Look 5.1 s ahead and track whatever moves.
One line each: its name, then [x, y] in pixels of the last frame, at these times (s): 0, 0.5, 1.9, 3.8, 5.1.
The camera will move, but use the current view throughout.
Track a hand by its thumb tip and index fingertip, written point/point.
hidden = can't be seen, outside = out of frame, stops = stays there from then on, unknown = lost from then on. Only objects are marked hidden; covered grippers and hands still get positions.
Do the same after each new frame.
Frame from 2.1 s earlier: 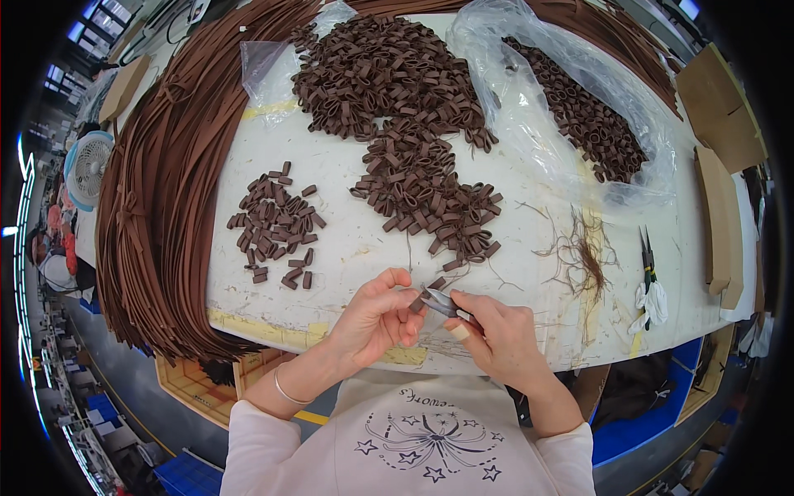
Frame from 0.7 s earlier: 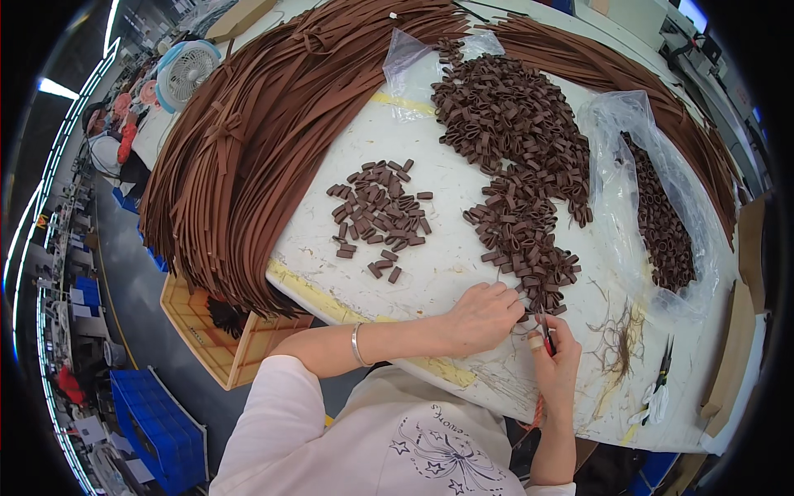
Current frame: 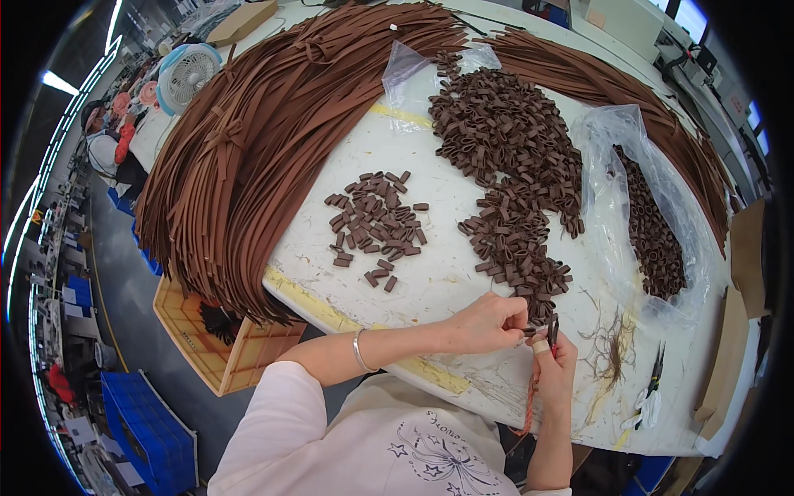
metal thread snips: [553, 331] [564, 334] [516, 365] [515, 365] [505, 346]
small brown strap loop: hidden hidden [498, 341] [499, 333] [471, 317]
left hand: [516, 332]/[518, 325] [505, 304]/[502, 300] [494, 348]/[497, 345] [492, 328]/[497, 325] [458, 315]/[463, 299]
right hand: [535, 339]/[530, 342] [545, 341]/[538, 350] [507, 378]/[522, 358] [516, 377]/[518, 366] [508, 362]/[524, 360]

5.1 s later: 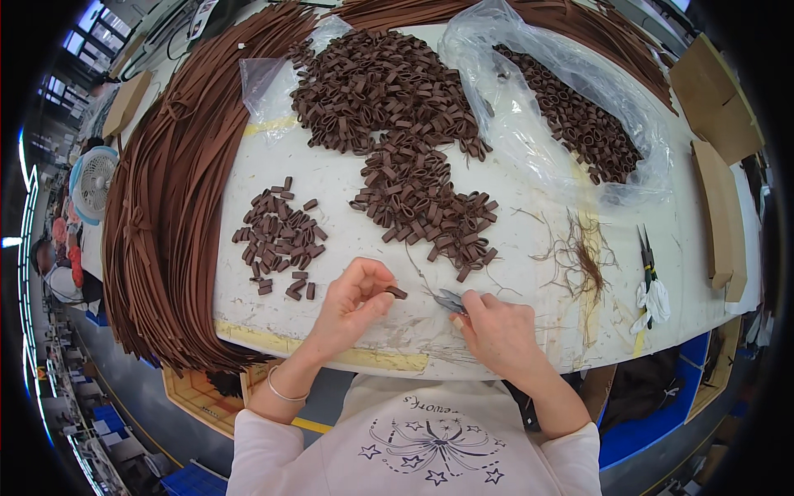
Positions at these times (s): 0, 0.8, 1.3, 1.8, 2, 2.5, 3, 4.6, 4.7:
metal thread snips: [454, 304] [540, 297] [577, 296] [499, 294] [451, 306] [523, 289] [560, 295] [467, 305] [467, 305]
left hand: [382, 296]/[380, 279] [438, 329]/[457, 309] [407, 292]/[418, 283] [400, 255]/[405, 251] [415, 253]/[421, 249] [463, 277]/[452, 267] [435, 265]/[432, 262] [440, 302]/[452, 286] [440, 302]/[452, 286]
right hand: [464, 319]/[481, 310] [531, 310]/[549, 298] [564, 307]/[579, 292] [501, 314]/[515, 291] [464, 322]/[472, 300] [534, 302]/[545, 285] [562, 307]/[570, 291] [473, 322]/[476, 300] [472, 322]/[476, 300]

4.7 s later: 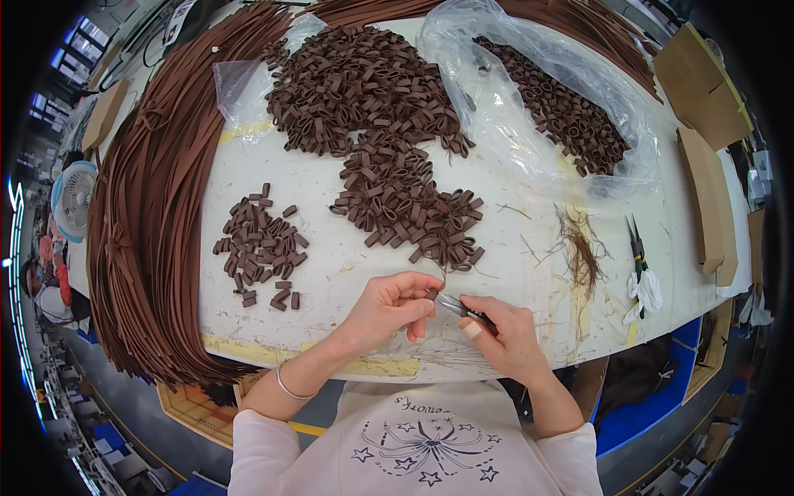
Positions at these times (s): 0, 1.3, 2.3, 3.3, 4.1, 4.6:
metal thread snips: [457, 306] [468, 312] [465, 309] [504, 247] [459, 309] [459, 307]
left hand: [429, 304]/[440, 287] [428, 312]/[437, 264] [441, 326]/[452, 259] [430, 298]/[454, 297] [423, 298]/[451, 286] [427, 294]/[453, 285]
right hand: [463, 323]/[465, 301] [476, 325]/[476, 308] [454, 322]/[456, 308] [494, 260]/[499, 265] [462, 326]/[468, 297] [463, 324]/[466, 298]

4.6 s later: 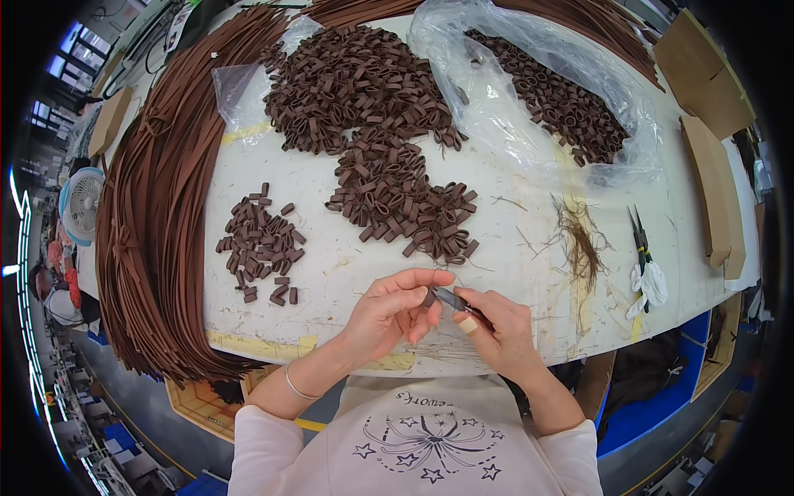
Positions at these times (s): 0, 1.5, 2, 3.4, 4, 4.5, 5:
metal thread snips: [453, 300] [560, 279] [495, 290] [443, 313] [438, 313] [430, 308] [435, 311]
small brown strap loop: [429, 296] [310, 236] stops
small brown strap loop: hidden hidden [448, 273] [406, 299] [409, 310] [409, 309] [403, 304]
left hand: [419, 287]/[446, 278] [378, 265]/[377, 258] [429, 280]/[429, 274] [394, 296]/[411, 289] [399, 306]/[415, 296] [398, 302]/[414, 295] [391, 297]/[399, 293]
right hand: [457, 318]/[460, 291] [559, 295]/[571, 284] [493, 304]/[504, 285] [443, 329]/[453, 308] [439, 327]/[447, 308] [435, 321]/[441, 300] [440, 320]/[438, 316]

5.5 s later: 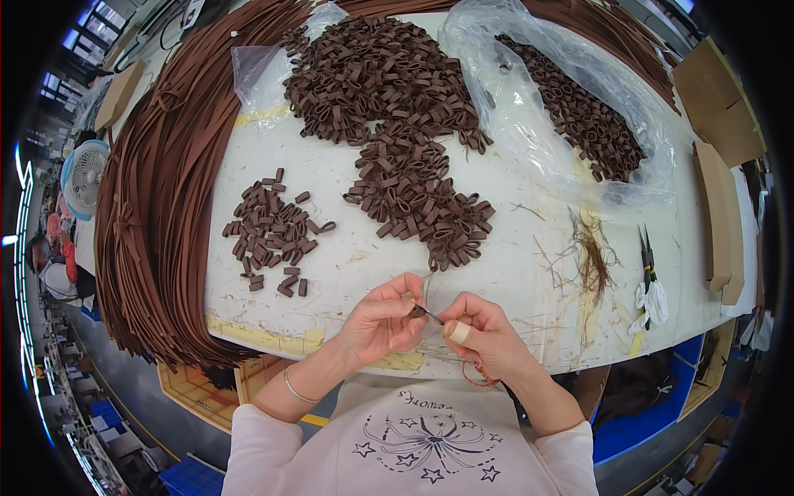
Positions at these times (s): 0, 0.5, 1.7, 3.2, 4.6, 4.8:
metal thread snips: [438, 320] [453, 302] [474, 321] [451, 319] [441, 311] [438, 308]
small brown strap loop: [417, 311] [362, 284] hidden hidden hidden hidden
small brown strap loop: hidden hidden [432, 294] [425, 302] [412, 300] [414, 300]
left hand: [408, 301]/[412, 295] [356, 275]/[362, 267] [426, 296]/[435, 285] [412, 306]/[414, 272] [404, 307]/[395, 270] [405, 308]/[391, 271]
right hand: [447, 326]/[444, 325] [452, 318]/[468, 304] [474, 335]/[487, 320] [455, 327]/[454, 324] [446, 327]/[458, 309] [447, 324]/[457, 307]

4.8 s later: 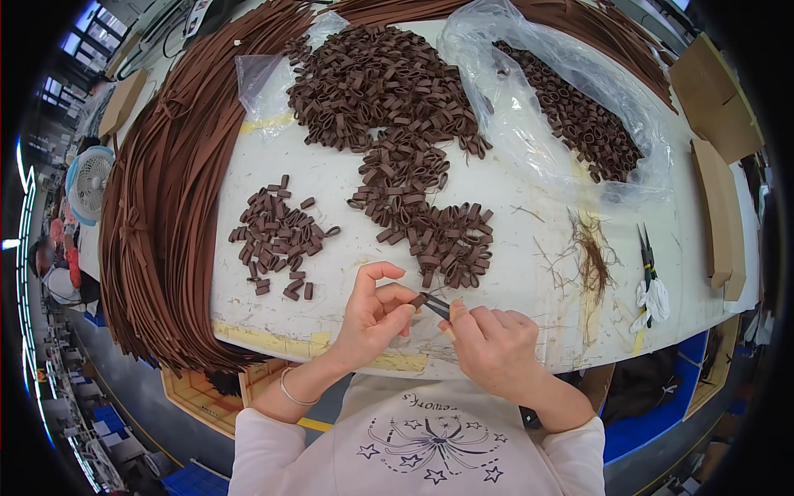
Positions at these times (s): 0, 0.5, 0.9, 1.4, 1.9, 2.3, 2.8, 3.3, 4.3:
metal thread snips: [442, 309] [432, 305] [557, 306] [461, 300] [444, 320] [434, 314] [447, 310] [428, 315] [473, 287]
small brown strap loop: [418, 301] [388, 285] hidden hidden hidden hidden hidden hidden hidden
small brown strap loop: hidden hidden hidden [413, 282] [413, 307] [410, 309] [413, 303] hidden hidden
left hand: [409, 309]/[396, 274] [377, 285]/[382, 271] [334, 260]/[332, 259] [424, 287]/[416, 277] [409, 312]/[418, 297] [411, 316]/[421, 302] [410, 311]/[417, 284] [402, 309]/[408, 274] [439, 285]/[441, 271]
right hand: [451, 324]/[459, 308] [439, 319]/[456, 312] [559, 316]/[573, 312] [468, 312]/[481, 298] [448, 335]/[460, 323] [440, 328]/[451, 317] [453, 323]/[458, 314] [440, 326]/[441, 323] [473, 302]/[490, 293]

